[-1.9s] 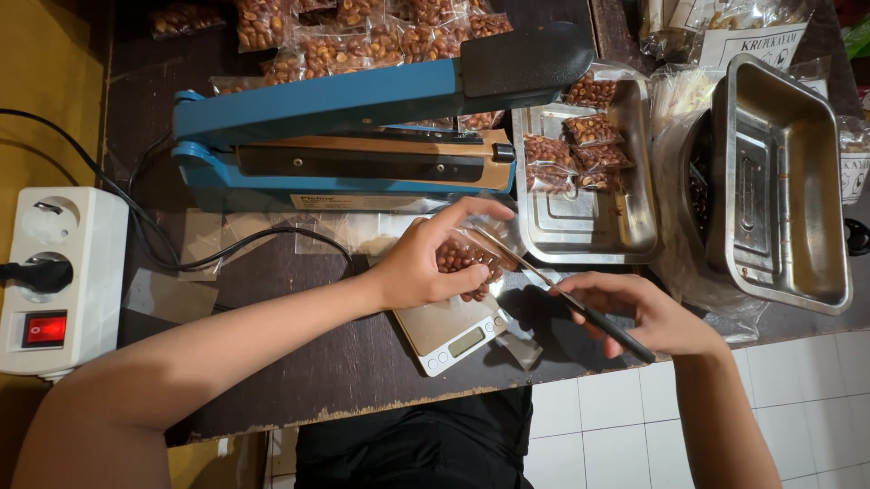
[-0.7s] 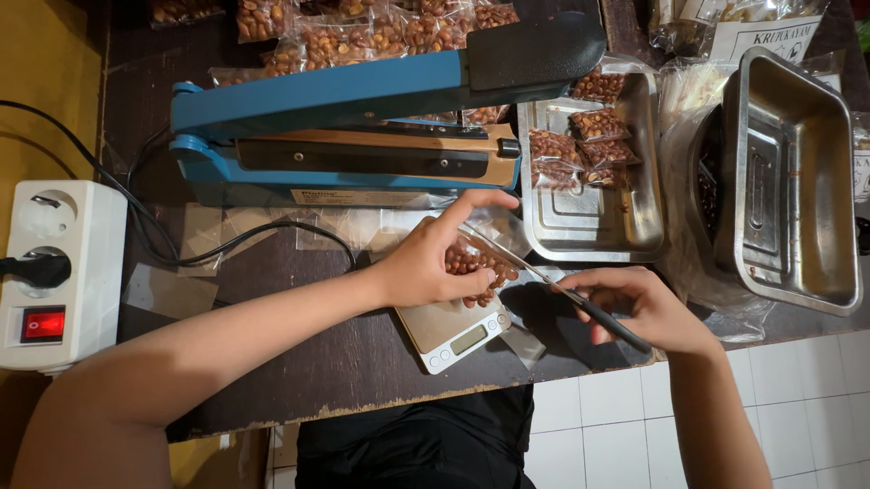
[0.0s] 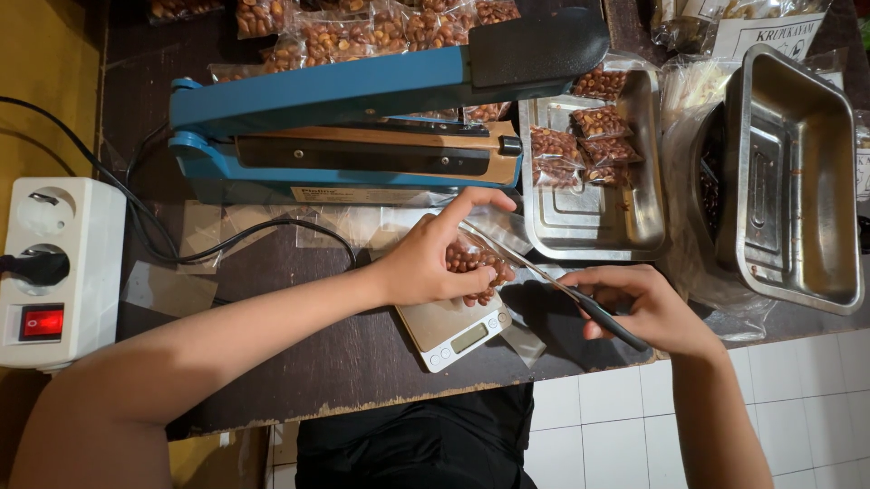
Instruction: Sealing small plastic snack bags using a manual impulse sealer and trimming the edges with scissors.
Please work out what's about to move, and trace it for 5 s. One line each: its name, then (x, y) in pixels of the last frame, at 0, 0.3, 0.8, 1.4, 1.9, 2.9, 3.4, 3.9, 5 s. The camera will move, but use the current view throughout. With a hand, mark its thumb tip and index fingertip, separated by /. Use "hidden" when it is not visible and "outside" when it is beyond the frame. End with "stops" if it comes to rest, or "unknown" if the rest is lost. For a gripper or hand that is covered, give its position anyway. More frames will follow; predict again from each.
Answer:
scissors with black and green handles: (560, 288) (562, 286) (553, 278) (532, 265) stops
blue impulse sealer with hinged arm: (378, 88) (378, 88) (378, 88) (378, 88) (378, 88) (378, 88) (378, 88) (378, 88) (357, 97)
small clear bag of peanuts: (477, 266) (477, 266) (482, 254) (488, 251) (482, 137) hidden hidden hidden hidden
small clear bag of peanuts: (553, 143) (553, 143) (553, 143) (553, 143) hidden (577, 155) (495, 207) (499, 202) (442, 165)
left hand: (494, 276)/(516, 211) (493, 274)/(514, 211) (496, 271)/(493, 235) (508, 260)/(504, 234) (489, 236)/(449, 135) (489, 235)/(504, 228) (484, 217)/(488, 210) (487, 216)/(479, 223) (450, 184)/(465, 210)
right hand: (577, 336)/(562, 287) (579, 334)/(566, 288) (569, 305)/(566, 273) (541, 263)/(541, 237) (521, 115)/(514, 125) (602, 137)/(576, 117) (531, 272)/(500, 161) (529, 152)/(536, 130) (486, 40)/(487, 52)

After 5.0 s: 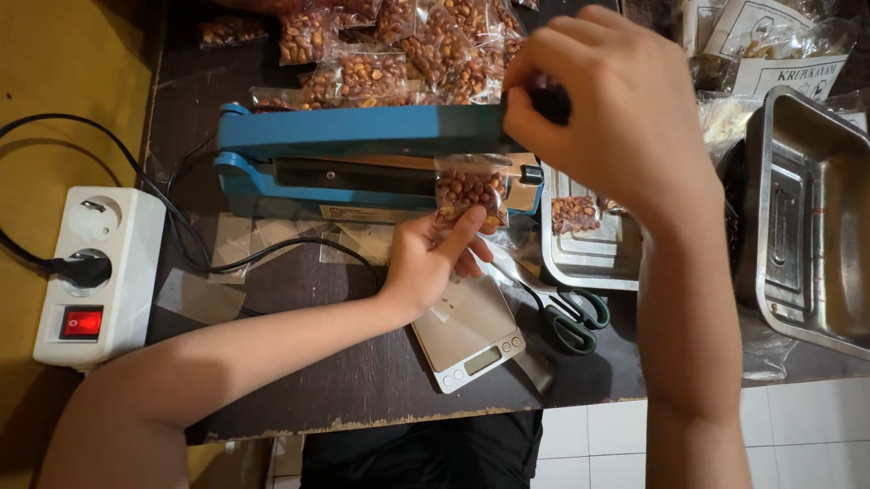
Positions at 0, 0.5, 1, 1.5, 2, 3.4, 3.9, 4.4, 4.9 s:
blue impulse sealer with hinged arm: (394, 129) (375, 145) stops
left hand: (477, 213)/(489, 237) (474, 214)/(482, 260) (479, 214)/(484, 246) stops
right hand: (521, 84)/(521, 94) (490, 99)/(498, 118) (492, 111)/(488, 121) (496, 113)/(488, 120) stops

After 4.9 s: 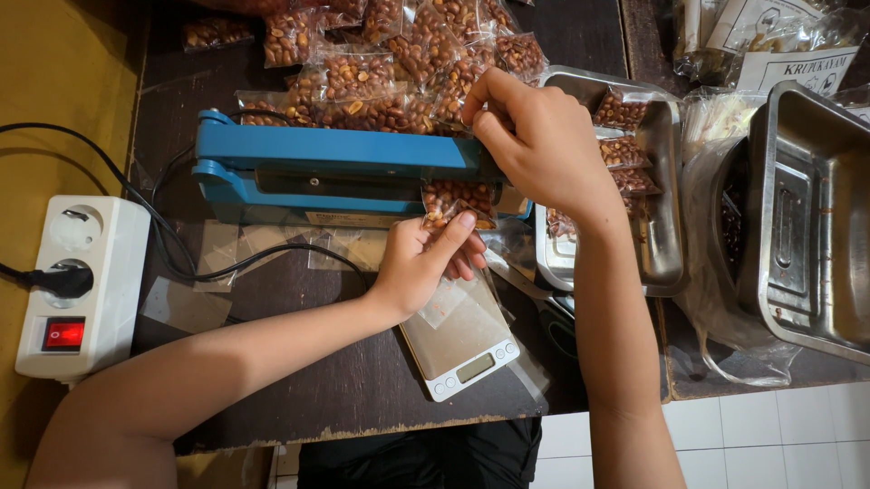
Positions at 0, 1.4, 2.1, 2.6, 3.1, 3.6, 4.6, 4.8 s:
scissors with black and green handles: (538, 296) (538, 296) (538, 296) (538, 296) (538, 296) (551, 317) (614, 340) (604, 328)
blue impulse sealer with hinged arm: (362, 149) (362, 150) (361, 149) (394, 123) stops
small clear bag of peanuts: (459, 201) (459, 201) (458, 200) (458, 194) (492, 239) (483, 269) (479, 289) (481, 288)
left hand: (468, 218)/(481, 254) (469, 217)/(481, 253) (468, 217)/(480, 252) (468, 219)/(472, 251) (499, 260)/(486, 283) (504, 288)/(522, 271) (476, 251)/(503, 287) (483, 258)/(488, 296)
right hand: (486, 115)/(476, 128) (487, 115)/(476, 126) (486, 112)/(475, 127) (576, 66)/(562, 59) (590, 338)/(581, 313) (570, 341)/(562, 300) (640, 415)/(616, 326) (617, 397)/(602, 318)

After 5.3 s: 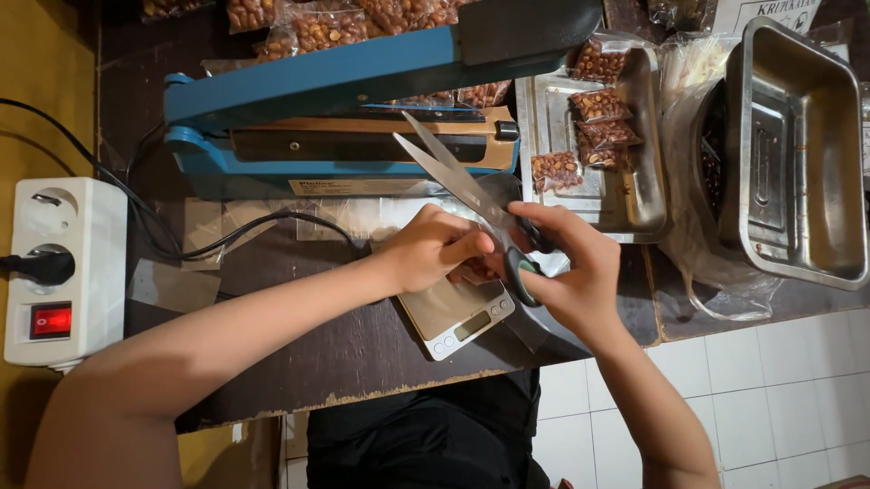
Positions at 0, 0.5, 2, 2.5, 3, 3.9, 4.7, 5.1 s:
scissors with black and green handles: (495, 220) (500, 219) (589, 262) (584, 270) (563, 258) (550, 257) (548, 264) (545, 264)
small clear bag of peanuts: (476, 265) (485, 265) (470, 230) (465, 224) (465, 227) (471, 238) (488, 196) (461, 117)
left hand: (497, 233)/(477, 267) (507, 250)/(494, 265) (461, 190)/(484, 218) (497, 231)/(500, 225) (498, 235)/(498, 232) (504, 246)/(503, 239) (501, 214)/(509, 206) (497, 189)/(503, 142)
right hand: (496, 255)/(515, 203) (518, 254)/(525, 202) (598, 324)/(594, 259) (598, 314)/(573, 267) (582, 304)/(558, 260) (571, 303)/(555, 258) (562, 296)/(569, 257) (557, 296)/(566, 265)

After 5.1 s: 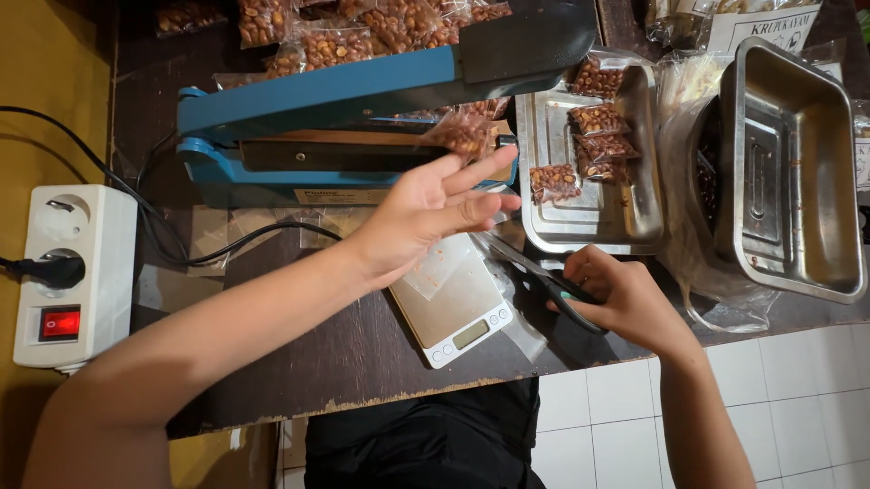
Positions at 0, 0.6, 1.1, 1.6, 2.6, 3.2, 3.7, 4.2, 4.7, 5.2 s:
blue impulse sealer with hinged arm: (375, 88) (375, 88) (375, 88) (375, 88) (375, 88) (375, 88) (344, 118) stops
small clear bag of peanuts: (553, 183) (553, 183) (553, 183) (565, 183) (492, 214) (443, 171) (438, 174) stops
left hand: (496, 204)/(502, 158) (503, 255)/(523, 172) (500, 253)/(521, 230) (499, 244)/(519, 229) (495, 221)/(492, 211) (444, 194)/(458, 200) (443, 189)/(459, 201) (455, 193)/(466, 203) (476, 216)/(482, 212) (475, 215)/(486, 212)
right hand: (556, 308)/(564, 278) (559, 299)/(567, 276) (581, 211)/(580, 196) (546, 203)/(562, 174) (509, 202)/(522, 176) (493, 51)/outside (435, 71)/(425, 102) (438, 80)/(424, 92) (438, 82)/(424, 92) (425, 81)/(427, 95)

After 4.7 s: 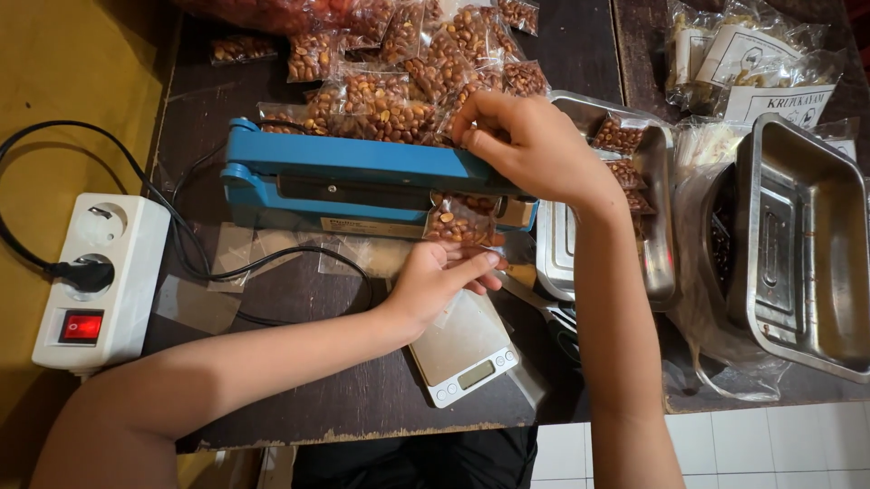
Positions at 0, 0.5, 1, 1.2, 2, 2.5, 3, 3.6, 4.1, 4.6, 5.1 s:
left hand: (494, 259)/(499, 255) (493, 258)/(503, 256) (494, 259)/(501, 261) (495, 259)/(503, 261) (494, 259)/(504, 257) (495, 260)/(503, 255) (500, 257)/(503, 258) (488, 235)/(492, 256) (484, 235)/(496, 253) (482, 237)/(494, 259) (473, 238)/(484, 256)
right hand: (472, 133)/(457, 141) (460, 132)/(459, 143) (460, 132)/(462, 142) (459, 132)/(463, 143) (457, 132)/(462, 142) (459, 132)/(463, 141) (461, 137)/(462, 142) (461, 139)/(463, 140) (460, 140)/(462, 140) (459, 136)/(464, 140) (486, 102)/(493, 117)

